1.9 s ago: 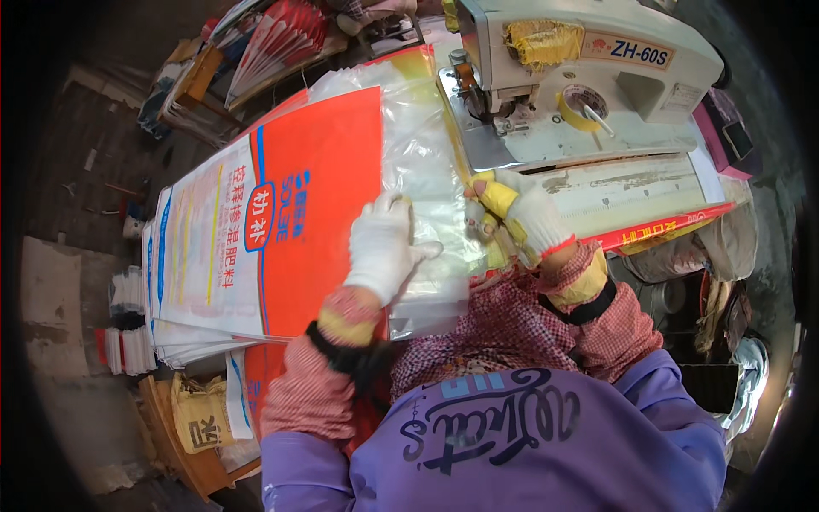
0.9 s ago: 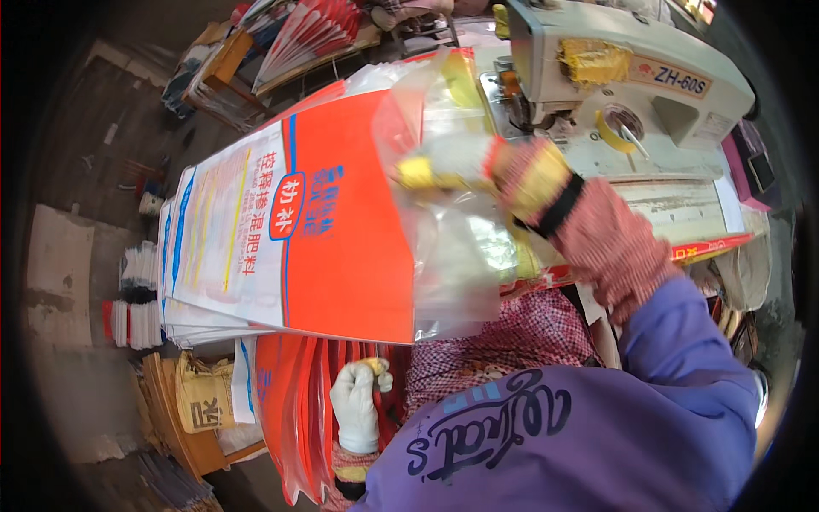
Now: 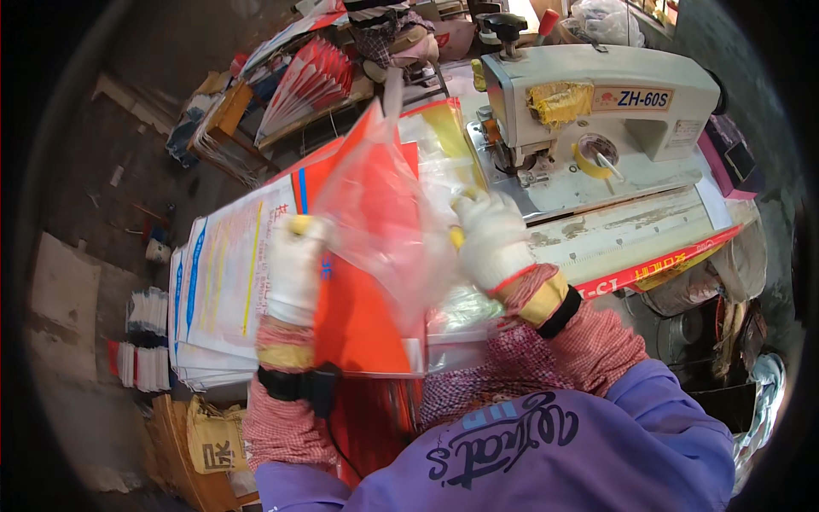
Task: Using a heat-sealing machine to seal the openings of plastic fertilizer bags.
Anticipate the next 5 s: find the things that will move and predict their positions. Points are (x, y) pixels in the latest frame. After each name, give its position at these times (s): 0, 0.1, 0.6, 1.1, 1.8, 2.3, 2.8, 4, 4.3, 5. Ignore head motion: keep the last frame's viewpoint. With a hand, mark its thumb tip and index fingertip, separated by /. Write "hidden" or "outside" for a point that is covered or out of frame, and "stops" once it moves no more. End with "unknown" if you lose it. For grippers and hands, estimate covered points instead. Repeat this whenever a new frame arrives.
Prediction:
orange and white fertilizer bag with clear liner: (326, 262) (315, 263) (313, 277) (323, 304) (368, 272) (377, 294) (385, 310) (415, 279) (418, 249) (394, 211)
left hand: (322, 220)/(318, 223) (339, 225)/(331, 225) (407, 395)/(407, 389) (382, 206)/(389, 201) (380, 49)/(373, 50) (390, 58)/(380, 57) (437, 112)/(428, 115) (448, 134)/(450, 132) (464, 141)/(466, 135) (587, 298)/(579, 241)
right hand: (448, 233)/(457, 227) (415, 283)/(417, 270) (395, 178)/(392, 185) (355, 280)/(355, 269) (477, 349)/(469, 344) (504, 282)/(514, 250) (450, 275)/(440, 266) (542, 283)/(538, 257) (504, 197)/(502, 171) (505, 214)/(500, 206)

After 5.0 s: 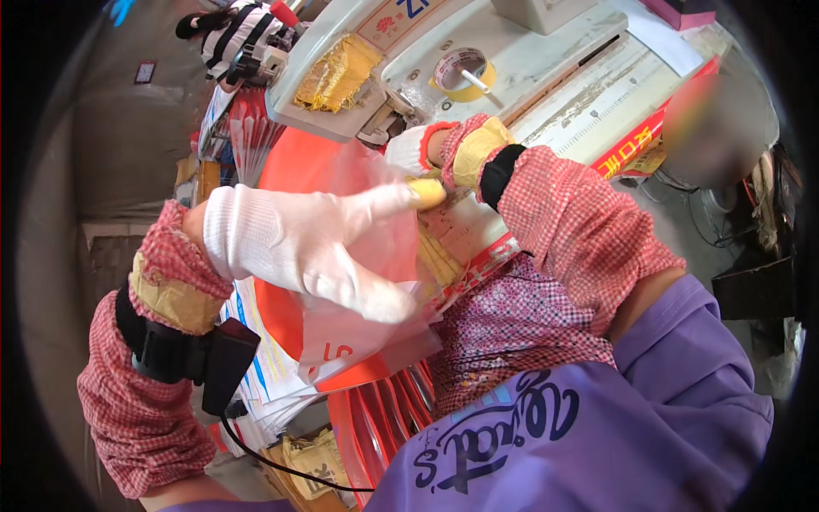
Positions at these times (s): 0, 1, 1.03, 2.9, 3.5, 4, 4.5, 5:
orange and white fertilizer bag with clear liner: (314, 243) (313, 284) (309, 286) (275, 233) (252, 260) (201, 282) (176, 320) (170, 324)
left hand: (379, 317)/(403, 226) (452, 429)/(444, 415) (449, 428)/(442, 412) (430, 328)/(432, 314) (407, 275)/(407, 271) (335, 255)/(336, 257) (240, 333)/(217, 315) (191, 352)/(178, 339)
right hand: (401, 193)/(399, 185) (422, 215)/(431, 217) (423, 214)/(433, 215) (433, 198)/(430, 205) (403, 201)/(402, 189) (379, 225)/(357, 186) (275, 254)/(271, 249) (362, 209)/(356, 185)

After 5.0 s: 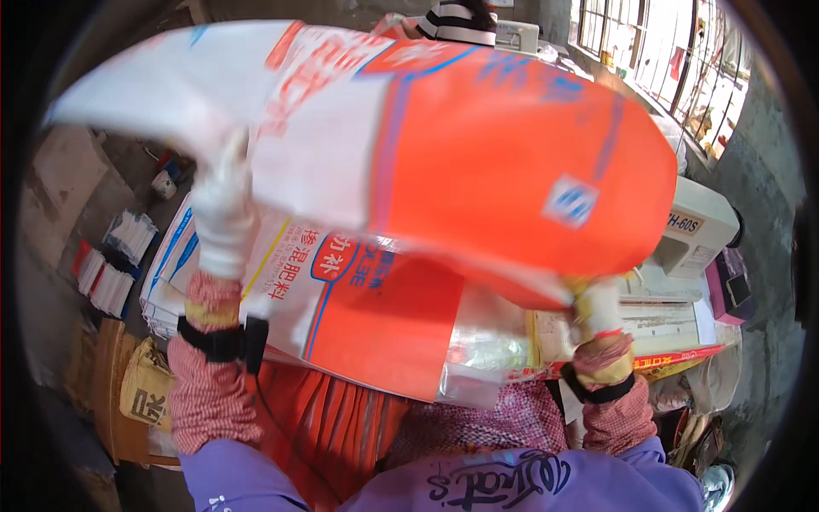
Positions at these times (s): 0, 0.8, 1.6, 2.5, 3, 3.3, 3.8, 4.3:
orange and white fertilizer bag with clear liner: (390, 147) (321, 297) (323, 359) (184, 413) (275, 427) (275, 428) (288, 431) (288, 431)
orange and white fertilizer bag with clear liner: (346, 282) (346, 282) (346, 282) (346, 282) (346, 282) (346, 282) (363, 266) (379, 265)
left hand: (248, 181)/(258, 152) (218, 350)/(222, 320) (270, 434)/(275, 436) (218, 506)/(223, 504) (355, 507)/outside (332, 481)/(323, 480) (466, 315)/(454, 310) (474, 289)/(465, 298)
right hand: (567, 278)/(573, 262) (491, 267)/(471, 227) (503, 323)/(485, 283) (270, 352)/(278, 351) (365, 368)/(369, 363) (373, 376)/(377, 363) (481, 388)/(475, 384) (482, 304)/(482, 297)

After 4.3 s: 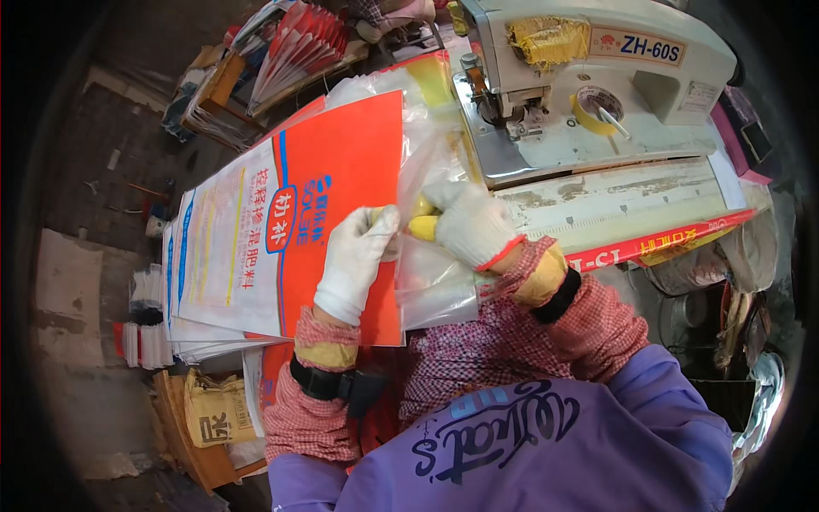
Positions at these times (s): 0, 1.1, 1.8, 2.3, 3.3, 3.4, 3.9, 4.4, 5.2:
orange and white fertilizer bag with clear liner: (301, 224) (305, 247) (294, 244) (308, 251) (311, 246) (320, 252) (323, 250) (328, 267) (384, 265)
left hand: (394, 212)/(394, 223) (364, 133)/(364, 87) (304, 101)/(341, 61) (403, 98)/(405, 96) outside outside outside (406, 22)/(401, 21) (452, 110)/(454, 105)
right hand: (412, 224)/(417, 214) (340, 157)/(337, 121) (336, 209)/(332, 202) (337, 227)/(326, 206) (423, 297)/(404, 276) (450, 254)/(450, 215) (493, 214)/(487, 199) (435, 196)/(437, 174) (568, 319)/(566, 281)

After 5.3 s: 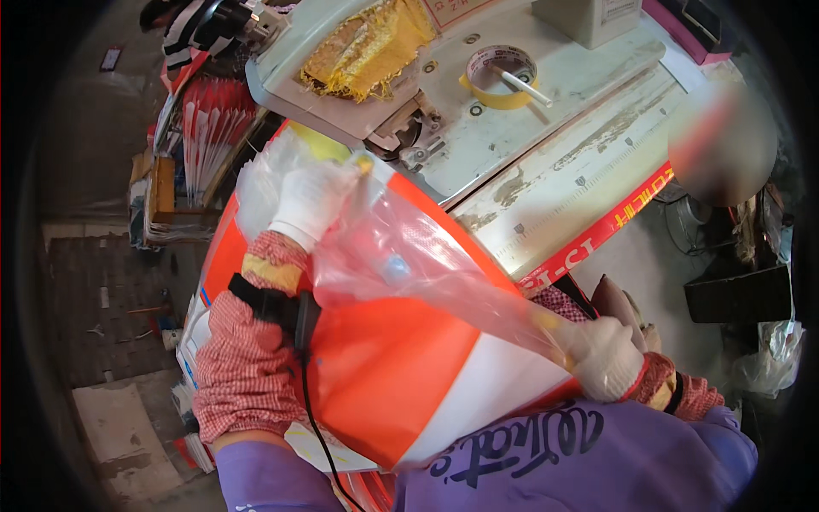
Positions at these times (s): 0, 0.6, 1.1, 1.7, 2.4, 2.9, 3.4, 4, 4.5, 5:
orange and white fertilizer bag with clear liner: (361, 339) (292, 267) (285, 248) (308, 321) (312, 335) (325, 345) (332, 358) (254, 271) (275, 301) (224, 241)
left hand: (348, 172)/(347, 168) (274, 131)/(266, 125) (360, 386)/(331, 361) (496, 466)/(483, 453) (496, 491)/(489, 485) (487, 491)/(465, 478) outside (486, 405)/(472, 384) (465, 430)/(465, 425) (336, 201)/(334, 199)
right hand: (554, 351)/(538, 313) (389, 203)/(386, 180) (395, 213)/(392, 198) (433, 249)/(441, 247) (417, 221)/(422, 226) (424, 293)/(422, 264) (460, 221)/(459, 229) (422, 184)/(420, 224) (417, 211)/(426, 225) (385, 248)/(373, 199)

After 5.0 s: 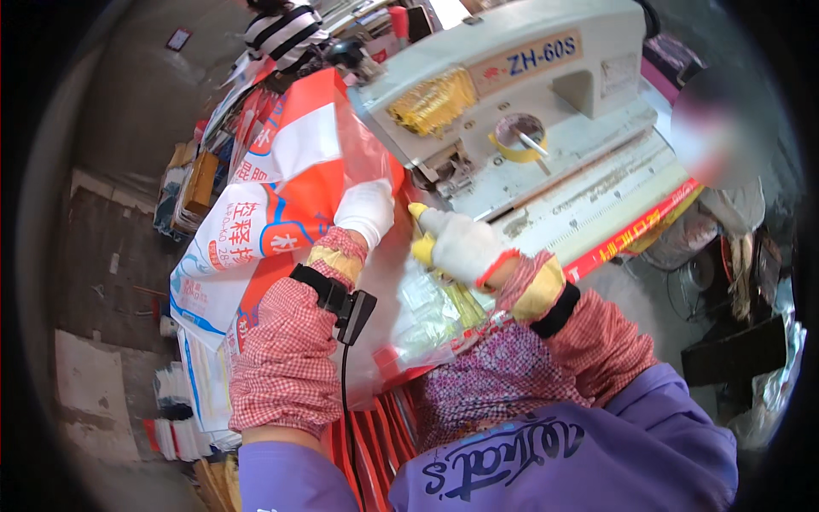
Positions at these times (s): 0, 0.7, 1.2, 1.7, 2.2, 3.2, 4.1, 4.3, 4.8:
orange and white fertilizer bag with clear liner: (294, 211) (171, 359) (252, 348) (261, 398) (226, 481) (332, 470) (334, 462) (334, 462) hidden
orange and white fertilizer bag with clear liner: (230, 346) (230, 346) (230, 346) (230, 346) (230, 346) (230, 346) (228, 341) (220, 355) (213, 374)
left hand: (389, 208)/(387, 208) (265, 350)/(224, 300) (263, 411)/(261, 403) (361, 465)/(370, 445) outside (396, 499)/(389, 503) (285, 293)/(291, 302) (265, 304)/(277, 311) (219, 317)/(219, 322)
right hand: (422, 245)/(419, 210) (345, 229)/(345, 227) (420, 432)/(399, 431) (391, 254)/(376, 237) (284, 354)/(278, 351) (401, 366)/(388, 361) (296, 308)/(306, 302) (280, 315)/(295, 309) (326, 436)/(328, 429)

